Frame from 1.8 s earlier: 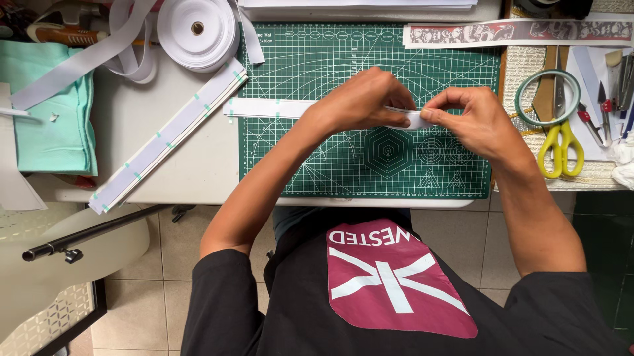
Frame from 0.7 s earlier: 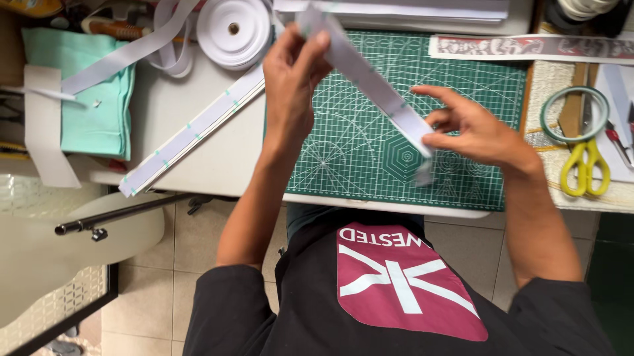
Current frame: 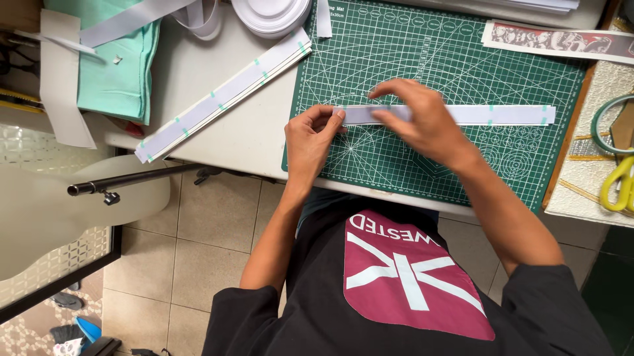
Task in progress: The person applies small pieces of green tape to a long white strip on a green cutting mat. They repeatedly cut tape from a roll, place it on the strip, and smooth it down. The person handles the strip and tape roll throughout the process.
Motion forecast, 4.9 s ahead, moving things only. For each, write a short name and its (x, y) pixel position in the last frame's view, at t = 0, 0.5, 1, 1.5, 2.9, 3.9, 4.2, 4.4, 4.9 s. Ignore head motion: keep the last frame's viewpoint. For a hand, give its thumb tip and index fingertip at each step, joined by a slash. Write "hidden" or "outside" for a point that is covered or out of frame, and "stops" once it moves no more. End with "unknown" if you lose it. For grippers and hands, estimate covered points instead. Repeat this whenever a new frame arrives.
long white strip with green tape tabs: (446, 115) (435, 117) (435, 115) (435, 115) (440, 114) (417, 110) stops
left hand: (342, 111)/(343, 110) (337, 118)/(337, 113) (337, 119)/(337, 115) (339, 121)/(339, 115) (340, 117)/(341, 112) (369, 112)/(373, 107) stops
right hand: (374, 115)/(373, 95) (345, 117)/(346, 110) (344, 118)/(342, 112) (345, 118)/(345, 115) (392, 118)/(382, 77) (388, 107)/(384, 99) (385, 105)/(383, 96) (384, 106)/(382, 96) (383, 107)/(380, 100)

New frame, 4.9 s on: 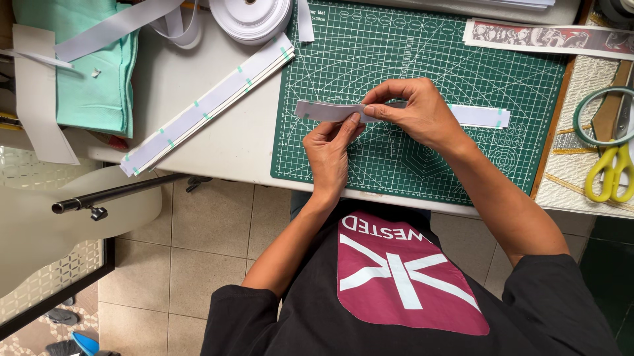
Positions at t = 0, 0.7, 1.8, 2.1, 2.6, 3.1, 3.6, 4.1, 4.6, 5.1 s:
long white strip with green tape tabs: (400, 111) (398, 111) (382, 114) (381, 118) (376, 117) (373, 116) (372, 116) (374, 117) (368, 115) (343, 113)
left hand: (353, 119)/(356, 110) (344, 115)/(350, 110) (319, 105)/(327, 105) (336, 112)/(347, 102) (368, 118)/(370, 114) (366, 119)/(369, 112) (365, 120)/(366, 111) (367, 122)/(369, 116) (358, 116)/(359, 114) (334, 108)/(355, 105)
right hand: (368, 110)/(364, 103) (365, 110)/(360, 95) (390, 120)/(380, 77) (387, 118)/(380, 76) (382, 112)/(378, 105) (378, 113)/(376, 105) (376, 112)/(374, 106) (376, 115)/(376, 108) (418, 111)/(413, 64) (405, 122)/(398, 67)

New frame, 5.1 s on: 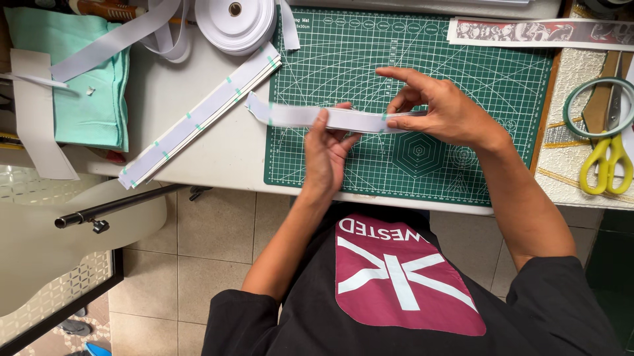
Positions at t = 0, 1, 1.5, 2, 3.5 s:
left hand: (321, 113)/(342, 109) (373, 124)/(378, 119) (375, 128)/(379, 121) (374, 129)/(378, 123) (413, 126)/(422, 127)
right hand: (390, 124)/(381, 70) (391, 122)/(391, 114) (390, 122)/(391, 117) (389, 126)/(390, 119) (437, 121)/(446, 103)

